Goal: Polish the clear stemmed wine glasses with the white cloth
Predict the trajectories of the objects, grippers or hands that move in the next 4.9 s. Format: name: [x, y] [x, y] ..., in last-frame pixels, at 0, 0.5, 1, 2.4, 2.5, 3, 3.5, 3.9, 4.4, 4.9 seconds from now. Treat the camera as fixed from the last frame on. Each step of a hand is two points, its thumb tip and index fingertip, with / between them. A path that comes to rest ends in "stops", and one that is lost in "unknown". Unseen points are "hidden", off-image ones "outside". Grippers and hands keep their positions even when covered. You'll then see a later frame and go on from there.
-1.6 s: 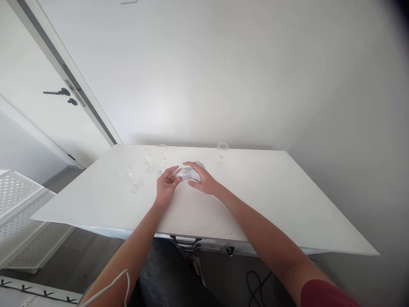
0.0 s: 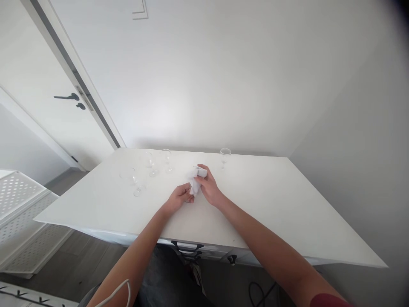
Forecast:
white cloth: [197, 179] [197, 176] [197, 177] [189, 197] [189, 198] [184, 193] [186, 196] [195, 179] [196, 183] [197, 183]
clear stemmed wine glass: [192, 182] [197, 182] [195, 182] [183, 181] [183, 181] [181, 179] [180, 180] [178, 178] [181, 180] [183, 179]
left hand: [193, 190]/[191, 196] [195, 194]/[191, 201] [195, 194]/[193, 200] [178, 181]/[191, 180] [177, 180]/[191, 180] [173, 175]/[185, 175] [175, 175]/[184, 175] [177, 181]/[177, 171] [184, 187]/[179, 173] [180, 183]/[181, 171]
right hand: [196, 177]/[197, 169] [201, 172]/[198, 172] [196, 175]/[197, 172] [186, 187]/[184, 188] [186, 189]/[185, 190] [184, 192]/[184, 190] [185, 192]/[184, 189] [197, 183]/[192, 174] [194, 178]/[198, 181] [198, 176]/[198, 179]

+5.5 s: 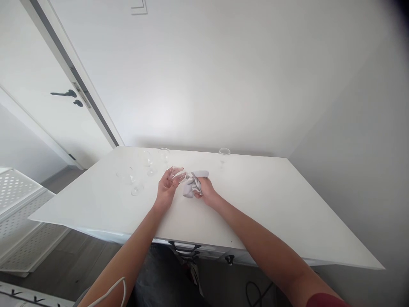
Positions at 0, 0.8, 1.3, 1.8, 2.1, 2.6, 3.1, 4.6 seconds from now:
white cloth: [194, 183] [197, 179] [189, 184] [196, 179] [189, 182] [198, 172] [198, 179] [206, 201]
clear stemmed wine glass: [180, 177] [179, 179] [175, 180] [175, 177] [170, 176] [173, 176] [176, 176] [199, 178]
left hand: [177, 180]/[178, 170] [184, 186]/[179, 171] [177, 184]/[180, 171] [170, 181]/[175, 169] [170, 182]/[171, 168] [171, 178]/[170, 166] [169, 178]/[170, 167] [183, 181]/[178, 167]
right hand: [194, 176]/[195, 180] [199, 179]/[196, 177] [188, 188]/[187, 186] [194, 176]/[194, 177] [189, 180]/[186, 179] [193, 177]/[191, 178] [199, 182]/[193, 178] [207, 211]/[199, 192]

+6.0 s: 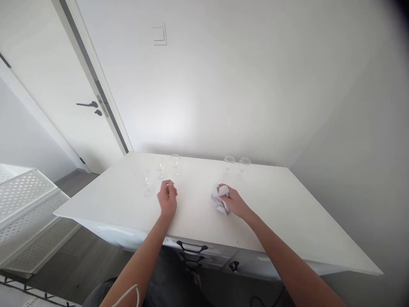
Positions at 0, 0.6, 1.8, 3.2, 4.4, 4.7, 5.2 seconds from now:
white cloth: [220, 199] [194, 188] [185, 186] [185, 197] [189, 197] [194, 203] [200, 196]
clear stemmed wine glass: [146, 182] [141, 179] [174, 194] [180, 199] [183, 200] [190, 207] [194, 192]
left hand: [170, 183]/[172, 186] [153, 180]/[141, 180] [182, 204]/[172, 199] [181, 211]/[174, 205] [180, 205]/[177, 209] [185, 214]/[186, 210] [193, 201]/[196, 208]
right hand: [219, 194]/[216, 191] [202, 176]/[201, 177] [187, 191]/[186, 183] [192, 197]/[182, 190] [188, 202]/[187, 199] [185, 198]/[187, 203] [200, 178]/[196, 177]

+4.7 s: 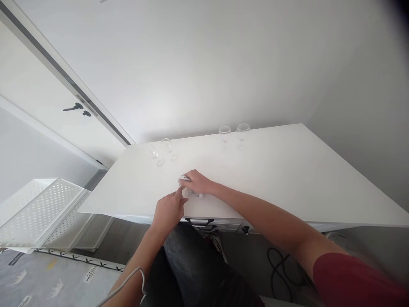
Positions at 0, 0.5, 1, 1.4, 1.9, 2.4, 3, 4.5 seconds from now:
white cloth: [190, 186] [194, 179] [191, 170] [175, 174] [179, 181] [180, 183] [176, 199] [186, 181]
clear stemmed wine glass: [185, 191] [185, 177] [186, 172] [174, 176] [164, 178] [164, 181] [161, 175] [191, 193]
left hand: [183, 198]/[184, 194] [185, 186]/[192, 191] [186, 176]/[192, 185] [178, 177]/[182, 181] [173, 179]/[178, 178] [175, 185]/[167, 177] [174, 177]/[169, 173] [199, 200]/[202, 184]
right hand: [179, 183]/[183, 188] [190, 161]/[187, 160] [193, 158]/[185, 155] [181, 180]/[169, 176] [178, 186]/[177, 172] [177, 185]/[179, 183] [180, 179]/[182, 186] [183, 186]/[183, 182]

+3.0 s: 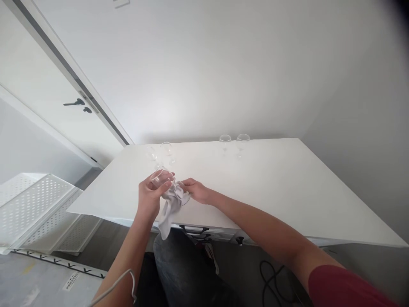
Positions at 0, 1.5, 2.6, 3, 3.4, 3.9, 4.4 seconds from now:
white cloth: [173, 205] [184, 187] [188, 188] [187, 196] [197, 195] [214, 185] [192, 203]
clear stemmed wine glass: [161, 180] [190, 201] [164, 175] [173, 175] [185, 172] [211, 155] [211, 154]
left hand: [173, 183]/[168, 178] [196, 208]/[201, 191] [178, 174]/[171, 167] [184, 175]/[175, 167] [192, 179]/[181, 162] [175, 176]/[173, 178] [178, 161]/[164, 159]
right hand: [179, 184]/[180, 191] [181, 191]/[181, 187] [191, 168]/[192, 178] [185, 190]/[182, 189] [198, 193]/[194, 187] [217, 180]/[211, 174] [196, 198]/[192, 189]

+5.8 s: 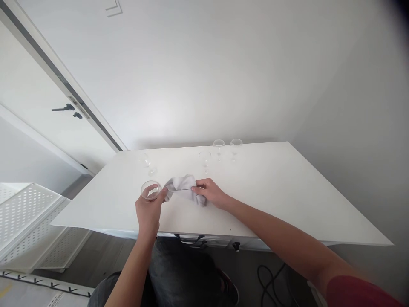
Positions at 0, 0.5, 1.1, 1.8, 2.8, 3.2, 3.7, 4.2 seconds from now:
white cloth: [184, 188] [186, 195] [192, 182] [184, 197] [192, 195] [187, 210] [186, 195] hidden
clear stemmed wine glass: [151, 191] [147, 188] [163, 190] [176, 194] [183, 195] [179, 209] [181, 201] [179, 194]
left hand: [167, 188]/[158, 187] [161, 191]/[154, 188] [170, 191]/[163, 183] [186, 201]/[174, 188] [183, 200]/[179, 193] [177, 210]/[167, 224] [172, 216]/[174, 216] [178, 196]/[180, 212]
right hand: [191, 189]/[194, 193] [191, 195]/[190, 195] [194, 188]/[196, 184] [191, 198]/[185, 176] [192, 187]/[190, 175] [189, 215]/[178, 199] [194, 184]/[186, 184] unknown

